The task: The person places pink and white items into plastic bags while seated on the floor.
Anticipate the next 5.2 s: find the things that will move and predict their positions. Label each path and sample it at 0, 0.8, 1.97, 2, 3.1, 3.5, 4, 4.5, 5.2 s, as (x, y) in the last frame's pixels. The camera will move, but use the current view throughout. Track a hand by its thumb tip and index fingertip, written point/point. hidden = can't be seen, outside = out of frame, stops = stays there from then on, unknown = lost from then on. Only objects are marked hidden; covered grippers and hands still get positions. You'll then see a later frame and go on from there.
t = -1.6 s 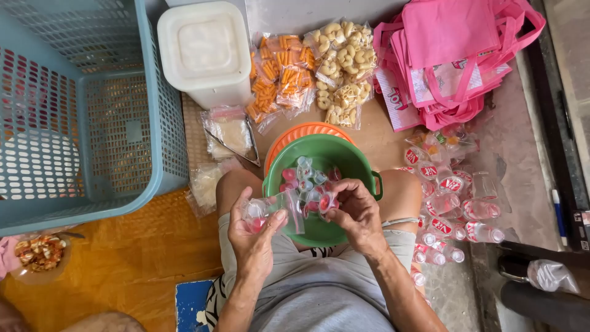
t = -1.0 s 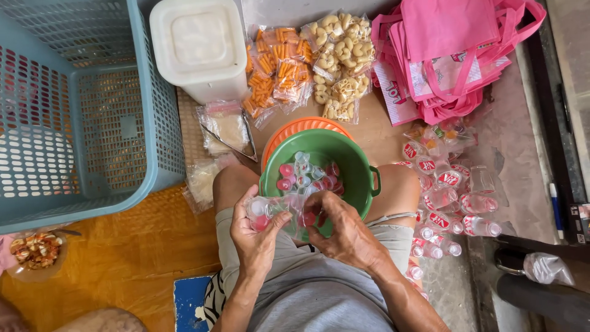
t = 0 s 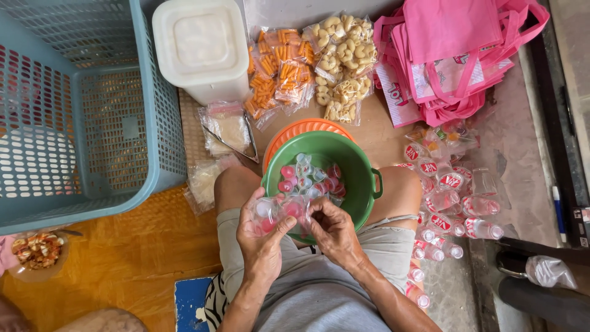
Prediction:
clear zip bag of jelly cups: (280, 212) (272, 210) (275, 209) (276, 209) (303, 222) (302, 223) stops
pink jelly cup: (293, 209) (267, 209) (279, 206) (279, 206) hidden hidden hidden hidden hidden
white jelly cup: hidden hidden (298, 216) (298, 215) (316, 224) (316, 221) (318, 222) stops
left hand: (293, 220)/(262, 190) (274, 216)/(251, 194) (287, 211)/(263, 192) (287, 211)/(263, 192) (304, 213)/(310, 215) (299, 209)/(304, 210) (299, 208)/(305, 213) (302, 212)/(307, 215) (303, 212)/(308, 217)
right hand: (303, 217)/(306, 220) (302, 162)/(302, 165) (298, 229)/(299, 210) (298, 227)/(299, 209) (321, 213)/(329, 195) (328, 205)/(336, 197) (330, 204)/(339, 196) (322, 210)/(333, 197) (323, 211)/(335, 199)

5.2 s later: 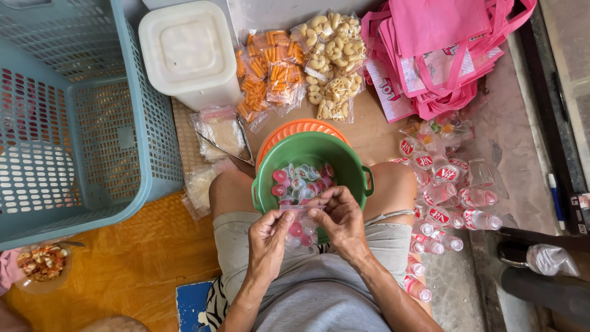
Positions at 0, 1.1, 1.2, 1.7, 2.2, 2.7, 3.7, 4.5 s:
clear zip bag of jelly cups: (301, 228) (306, 231) (306, 231) (308, 236) (329, 221) (443, 122) stops
left hand: (291, 214)/(297, 219) (291, 230)/(282, 210) (289, 230)/(280, 211) (286, 234)/(283, 214) (345, 227)/(351, 218) (222, 197)/(223, 189) (215, 182)/(213, 166) (166, 199)/(159, 191)
right hand: (311, 212)/(323, 200) (317, 222)/(338, 221) (318, 222)/(339, 221) (325, 226)/(348, 217) (361, 242)/(358, 226) (428, 170)/(429, 164) (389, 191)/(400, 182) (400, 173)/(413, 170)

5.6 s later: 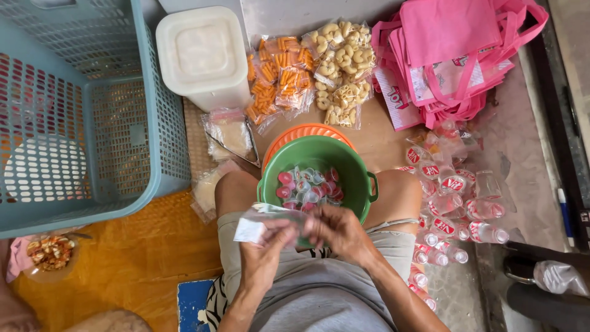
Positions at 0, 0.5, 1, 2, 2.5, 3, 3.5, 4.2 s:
clear zip bag with white label: (270, 226) (256, 211) (245, 204) (275, 209) (260, 208) (259, 206) (274, 209) (278, 209)
pink jelly cup: hidden hidden (296, 187) (278, 207) (256, 205) (255, 202) (266, 206) (271, 208)
left hand: (292, 233)/(287, 223) (281, 219)/(270, 210) (256, 203)/(258, 211) (296, 218)/(281, 199) (267, 213)/(256, 189) (274, 216)/(254, 188) (288, 213)/(268, 193) (294, 216)/(276, 195)
right hand: (307, 223)/(306, 229) (285, 182)/(290, 181) (293, 195)/(298, 179) (303, 215)/(299, 228) (319, 176)/(317, 161) (308, 177)/(305, 164) (313, 217)/(317, 212) (309, 222)/(315, 207)

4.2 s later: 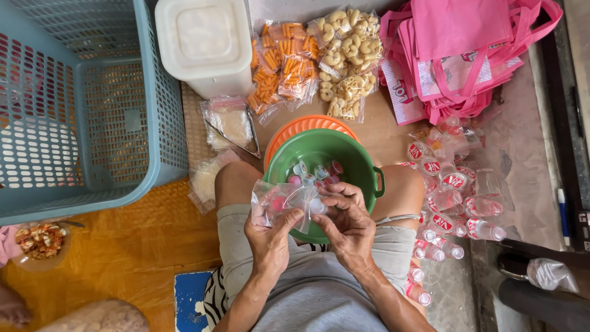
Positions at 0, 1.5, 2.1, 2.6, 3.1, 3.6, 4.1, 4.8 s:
clear zip bag with white label: (284, 204) (289, 204) (288, 205) (282, 208) (266, 204) (263, 207) (260, 208) (276, 212)
pink jelly cup: (277, 203) (282, 199) (268, 200) (257, 208) (242, 207) (240, 209) (238, 209) (254, 212)
white jelly cup: (315, 205) (304, 208) (287, 217) (274, 216) (262, 215) (254, 215) hidden hidden
white jelly cup: hidden hidden hidden hidden hidden hidden (304, 169) (293, 204)
left hand: (301, 211)/(281, 189) (290, 214)/(286, 186) (280, 207)/(275, 182) (273, 213)/(268, 190) (259, 210)/(250, 188) (275, 213)/(251, 190) (266, 201)/(253, 191) (287, 213)/(275, 199)
right hand: (316, 218)/(323, 203) (304, 223)/(303, 225) (301, 224)/(299, 227) (306, 223)/(304, 223) (320, 179)/(319, 172) (307, 168)/(298, 162) (308, 176)/(305, 163) (299, 216)/(294, 207)

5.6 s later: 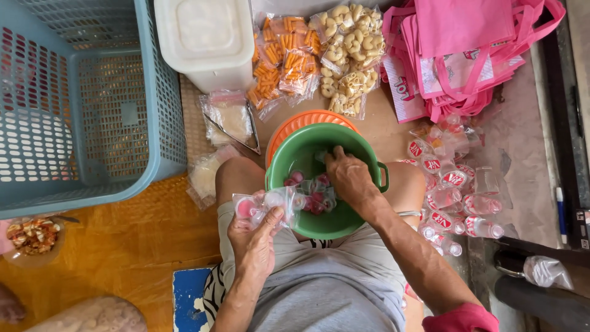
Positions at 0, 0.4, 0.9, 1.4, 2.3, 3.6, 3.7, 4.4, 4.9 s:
clear zip bag with white label: (265, 208) (268, 203) (282, 199) (290, 194) (310, 216) (312, 212) (312, 212) (321, 221) (327, 229)
pink jelly cup: (245, 207) (245, 203) (262, 201) (274, 199) (306, 236) hidden hidden hidden hidden
white jelly cup: (274, 200) (273, 195) (290, 192) (300, 189) hidden hidden hidden hidden hidden
pink jelly cup: hidden (326, 176) (310, 205) (307, 204) (320, 215) hidden hidden hidden hidden
left hand: (280, 209)/(264, 195) (281, 201)/(261, 187) (303, 202)/(279, 183) (295, 195)/(290, 179) (305, 224)/(311, 196) (313, 202)/(313, 202) (308, 202)/(310, 201) (328, 214)/(318, 190) (326, 222)/(317, 212)
right hand: (342, 167)/(334, 164) (328, 185)/(324, 173) (315, 203)/(316, 196) (316, 207)/(314, 206) (329, 202)/(329, 190) (324, 201)/(334, 185) (323, 203)/(334, 186) (337, 214)/(349, 204) (357, 221)/(371, 218)

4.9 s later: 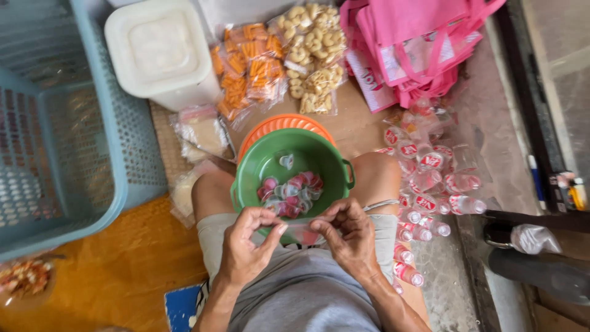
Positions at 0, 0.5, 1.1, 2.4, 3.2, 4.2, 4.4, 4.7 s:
clear zip bag with white label: (300, 231) (338, 219) (442, 105) stops
empty clear zip bag: hidden hidden hidden (194, 183) (196, 182) (245, 250) (258, 236) (234, 214)
left hand: (283, 228)/(274, 219) (271, 220)/(267, 214) (184, 211)/(183, 208) (181, 201)/(182, 195) (185, 200)/(178, 184) (198, 276)/(220, 219) (264, 252)/(252, 218) (245, 213)/(222, 196)
right hand: (314, 222)/(328, 217) (368, 202)/(375, 204) (434, 136)/(450, 132) (381, 170)/(388, 166) (378, 171)/(381, 170) (268, 236)/(270, 229) (276, 224)/(278, 217) (277, 174)/(278, 174)

